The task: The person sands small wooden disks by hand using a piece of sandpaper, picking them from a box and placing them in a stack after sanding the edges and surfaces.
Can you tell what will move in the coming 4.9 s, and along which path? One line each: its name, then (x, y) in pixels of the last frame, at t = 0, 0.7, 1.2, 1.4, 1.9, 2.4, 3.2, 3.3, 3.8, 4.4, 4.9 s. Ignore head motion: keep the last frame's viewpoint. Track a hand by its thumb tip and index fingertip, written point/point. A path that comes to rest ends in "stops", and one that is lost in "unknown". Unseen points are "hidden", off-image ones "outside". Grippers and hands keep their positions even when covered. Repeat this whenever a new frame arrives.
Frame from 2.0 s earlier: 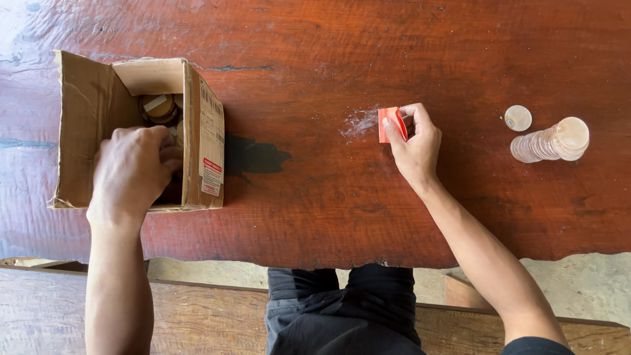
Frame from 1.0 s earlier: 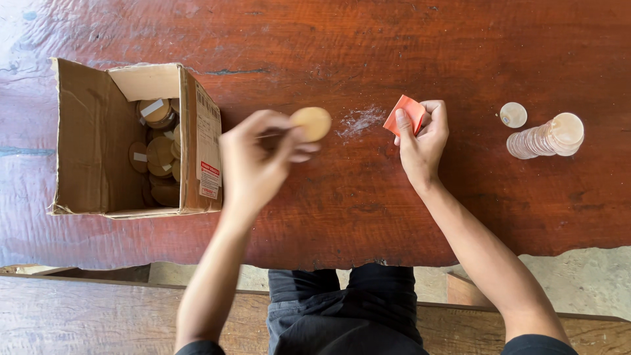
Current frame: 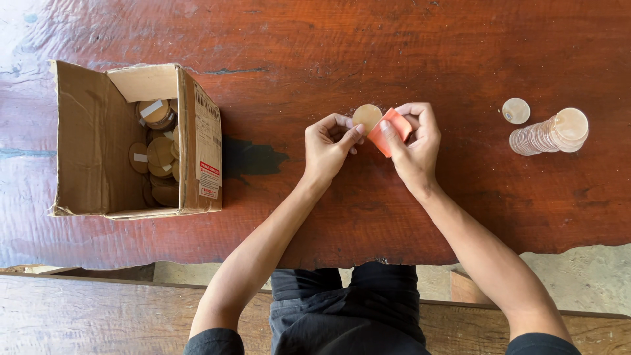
folded orange sandpaper: (390, 132) (391, 132) (391, 131) (372, 147) (375, 144) (382, 138) (379, 139) (390, 129) (390, 130) (377, 139) (387, 130)
right hand: (385, 120)/(398, 112) (387, 119)/(399, 115) (390, 119)/(405, 114) (365, 134)/(380, 129) (368, 129)/(384, 122) (378, 126)/(396, 120) (377, 126)/(389, 119) (389, 116)/(402, 112) (387, 116)/(403, 108) (375, 127)/(389, 124) (381, 121)/(396, 114)

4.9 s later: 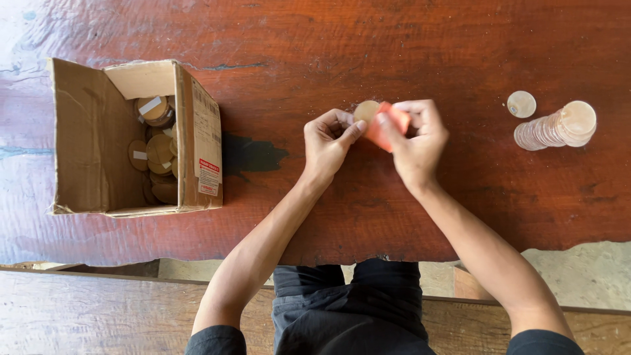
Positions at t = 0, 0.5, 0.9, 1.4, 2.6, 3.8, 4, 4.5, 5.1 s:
right hand: (382, 115)/(397, 109) (388, 109)/(402, 104) (392, 107)/(409, 102) (390, 106)/(406, 99) (389, 104)/(403, 98) (388, 104)/(401, 90) (369, 118)/(382, 104) (369, 118)/(381, 104) (384, 108)/(397, 93)

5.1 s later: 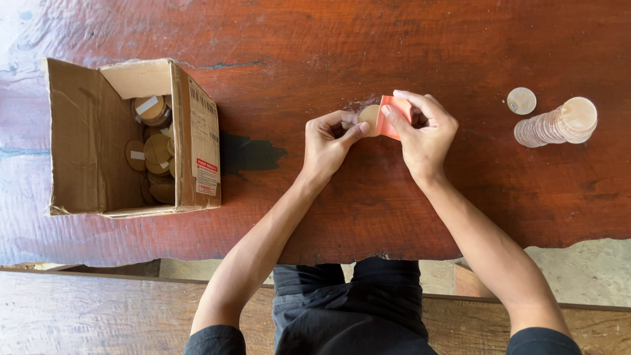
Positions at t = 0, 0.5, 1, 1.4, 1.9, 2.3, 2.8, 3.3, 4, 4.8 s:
folded orange sandpaper: (393, 116) (394, 116) (384, 122) (385, 121) (383, 122) (381, 123) (380, 123) (391, 116) (378, 124) (377, 124)
right hand: (383, 106)/(396, 91) (380, 105)/(394, 90) (369, 115)/(381, 96) (372, 112)/(383, 97) (371, 113)/(382, 107) (367, 115)/(378, 105) (369, 114)/(377, 106) (377, 107)/(386, 100) (365, 116)/(371, 109) (365, 117)/(370, 112)

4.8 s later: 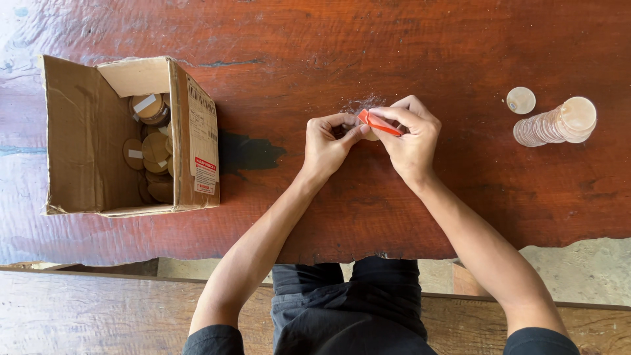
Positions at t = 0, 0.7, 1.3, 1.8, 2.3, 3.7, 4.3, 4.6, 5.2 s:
folded orange sandpaper: (378, 122) (390, 113) (379, 122) (390, 116) (379, 127) (389, 119) (400, 107) (395, 111) (387, 119)
small wooden disk: (373, 130) (375, 128) (374, 134) (378, 132) (375, 136) (375, 135) (368, 110) (442, 99) (525, 103)
left hand: (370, 126)/(365, 125) (369, 127)/(366, 127) (370, 130)/(367, 130) (372, 133)/(370, 131) (370, 135)/(366, 132) (369, 137)/(369, 134) (360, 113)/(358, 112) (428, 102)/(437, 86) (510, 99)/(502, 100)
right hand: (366, 116)/(370, 111) (375, 108)/(380, 100) (366, 116)/(369, 115) (377, 109)/(378, 110) (367, 119)/(368, 121) (380, 110)/(377, 113) (392, 97)/(399, 94) (383, 112)/(385, 108) (381, 112)/(385, 110)

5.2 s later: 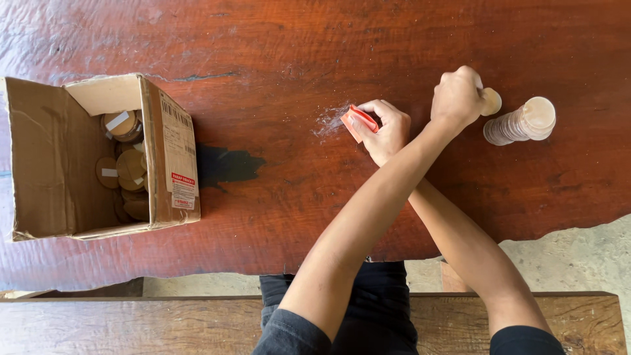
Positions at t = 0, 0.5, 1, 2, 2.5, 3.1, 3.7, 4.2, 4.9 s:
folded orange sandpaper: (359, 122) (362, 121) (357, 121) (359, 123) (360, 120) (359, 121) (360, 121) (377, 114) (360, 137)
small wooden disk with a line across it: hidden hidden hidden hidden (111, 166) (113, 166) (84, 156) (266, 146) (337, 125)
left hand: (474, 98)/(467, 100) (471, 103)/(461, 108) (94, 128)/(116, 146) (111, 175)/(117, 162) (92, 166)/(95, 143) (83, 179)/(112, 167) (87, 176)/(86, 143) (263, 156)/(250, 150) (333, 131)/(329, 130)
right hand: (353, 116)/(356, 114) (356, 114)/(360, 113) (349, 114)/(355, 115) (352, 117)/(355, 116) (353, 111)/(359, 115) (351, 113)/(358, 115) (353, 113)/(360, 116) (371, 104)/(382, 114) (351, 128)/(363, 116)

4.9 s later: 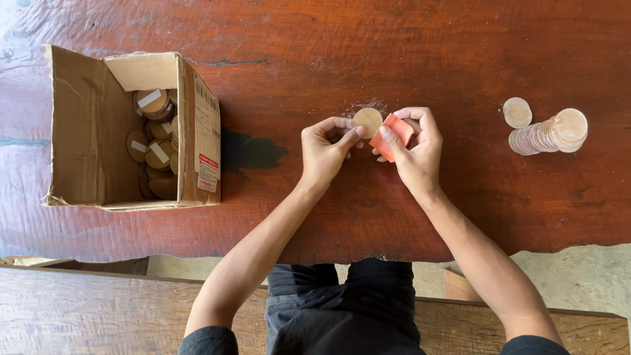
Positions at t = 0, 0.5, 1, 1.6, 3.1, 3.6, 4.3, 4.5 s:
folded orange sandpaper: (391, 136) (383, 147) (379, 149) (390, 139) (379, 145) (389, 137) (376, 147) (394, 132)
right hand: (383, 127)/(396, 116) (382, 132)/(396, 130) (376, 134)/(388, 134) (393, 125)/(407, 123) (374, 131)/(389, 128) (388, 123)/(402, 121) (367, 132)/(383, 130) (393, 118)/(406, 116)

